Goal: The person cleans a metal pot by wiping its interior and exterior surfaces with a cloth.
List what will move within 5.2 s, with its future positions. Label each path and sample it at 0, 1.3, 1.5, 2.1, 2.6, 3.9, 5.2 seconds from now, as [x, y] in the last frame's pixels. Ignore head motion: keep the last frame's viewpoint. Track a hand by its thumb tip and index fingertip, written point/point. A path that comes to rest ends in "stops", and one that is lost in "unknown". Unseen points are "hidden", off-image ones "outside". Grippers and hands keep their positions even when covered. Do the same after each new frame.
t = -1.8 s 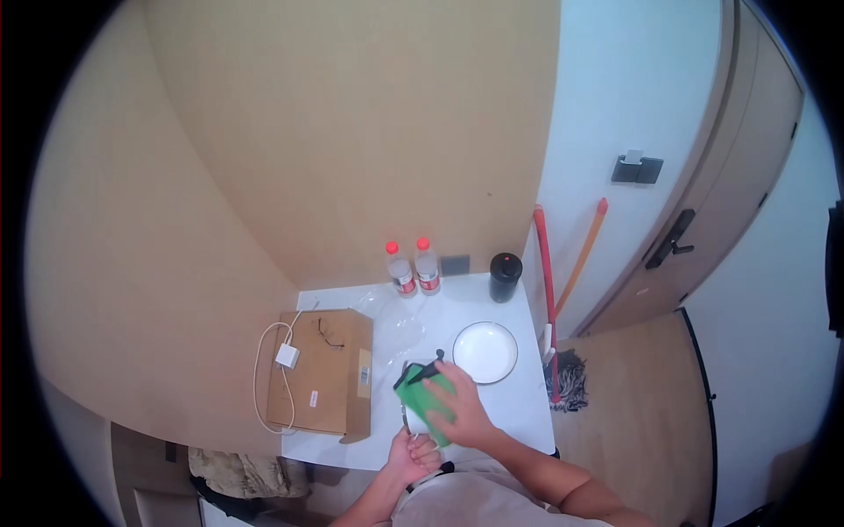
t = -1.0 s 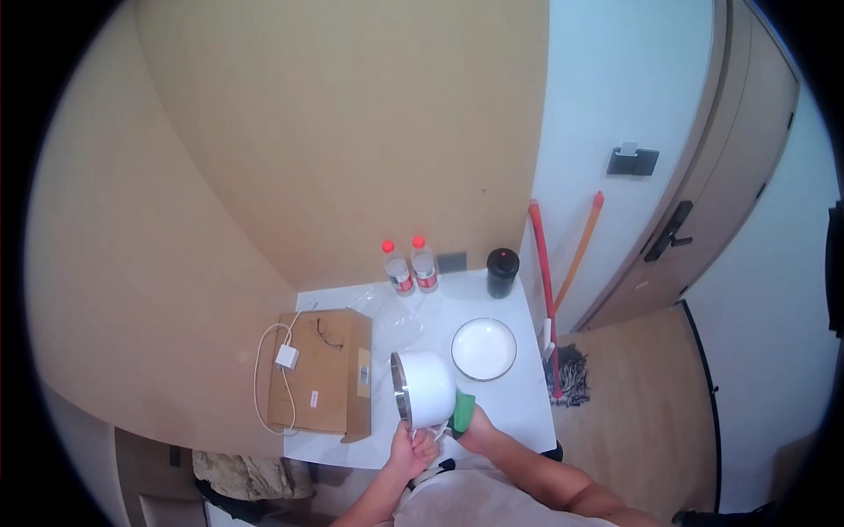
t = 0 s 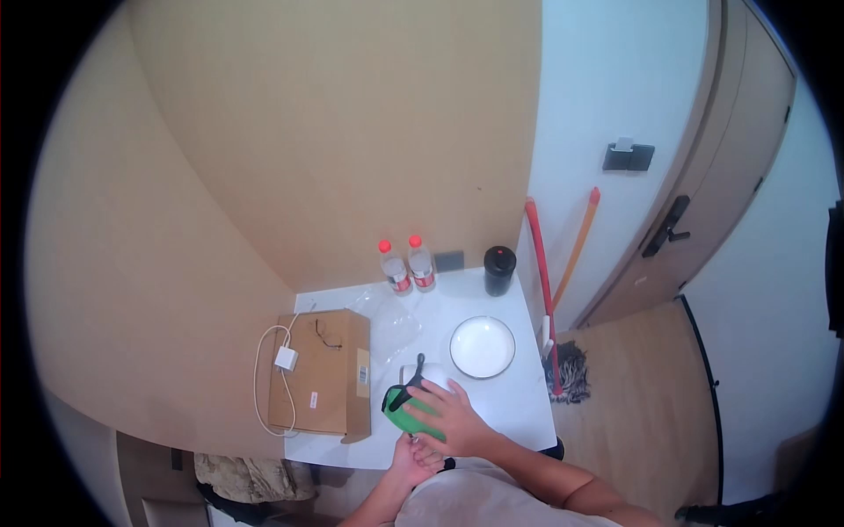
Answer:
white metal pot: [430, 390] [454, 401] [440, 404] [439, 407] [431, 399] [443, 413] [441, 414]
green cloth: [413, 410] [472, 362] [450, 379] [449, 383] [470, 420] [461, 380] [430, 388]
left hand: [415, 426]/[409, 450] [435, 430]/[426, 452] [433, 432]/[422, 454] [426, 436]/[414, 456] [418, 427]/[411, 454] [426, 440]/[413, 462] [424, 428]/[418, 452]
right hand: [423, 437]/[409, 409] [483, 357]/[457, 358] [453, 385]/[443, 361] [454, 377]/[445, 360] [456, 398]/[438, 400] [462, 371]/[448, 372] [444, 405]/[434, 381]

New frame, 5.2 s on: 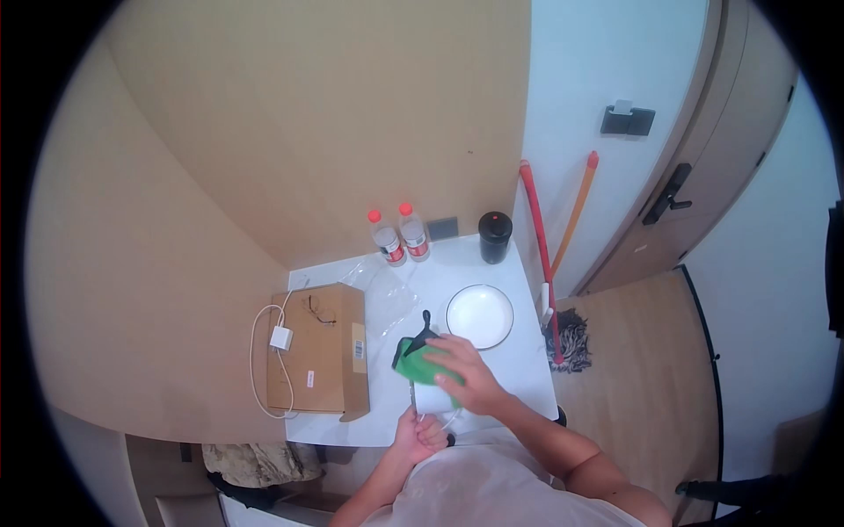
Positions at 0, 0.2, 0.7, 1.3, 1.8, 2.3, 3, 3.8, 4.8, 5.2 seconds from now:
white metal pot: [438, 389] [432, 366] [439, 386] [447, 372] [441, 376] [432, 376] [463, 380] [550, 413] [658, 435] [629, 406]
green cloth: [423, 364] [410, 389] [439, 356] [477, 392] [463, 336] [410, 377] [488, 354] [591, 408] [661, 457] [665, 403]
left hand: [421, 404]/[415, 429] [418, 395]/[419, 416] [420, 408]/[410, 431] [425, 400]/[414, 425] [425, 403]/[415, 428] [412, 405]/[407, 427] [439, 411]/[425, 435] [513, 427]/[491, 436] [632, 443]/[615, 459] [596, 428]/[577, 439]
right hand: [438, 381]/[428, 356] [421, 421]/[406, 392] [443, 360]/[438, 339] [469, 366]/[447, 369] [467, 339]/[455, 332] [420, 404]/[410, 377] [493, 350]/[473, 351] [595, 416]/[577, 404] [678, 452]/[666, 435] [667, 411]/[651, 397]

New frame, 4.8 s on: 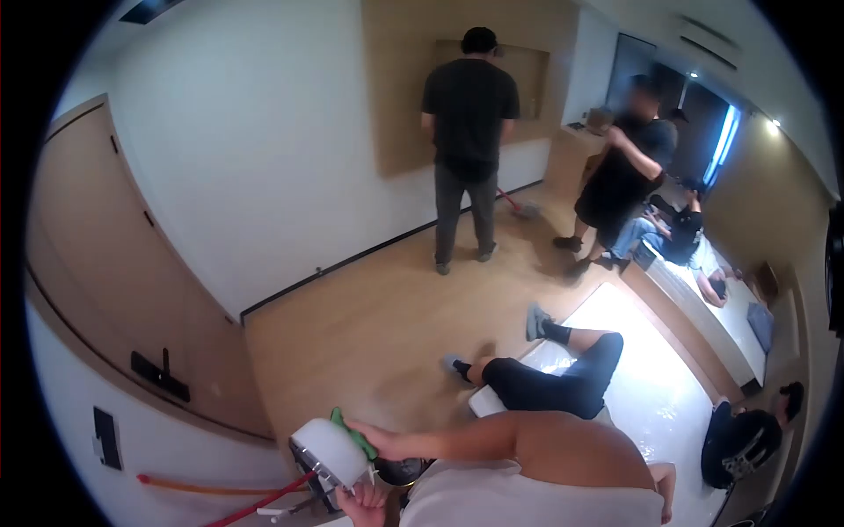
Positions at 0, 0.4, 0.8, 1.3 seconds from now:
white metal pot: [328, 455] [307, 498] outside outside
green cloth: [355, 433] [296, 460] outside outside
left hand: [341, 481]/[358, 499] [334, 524]/outside outside outside
right hand: [345, 418]/[333, 434] [302, 458]/[295, 473] outside outside

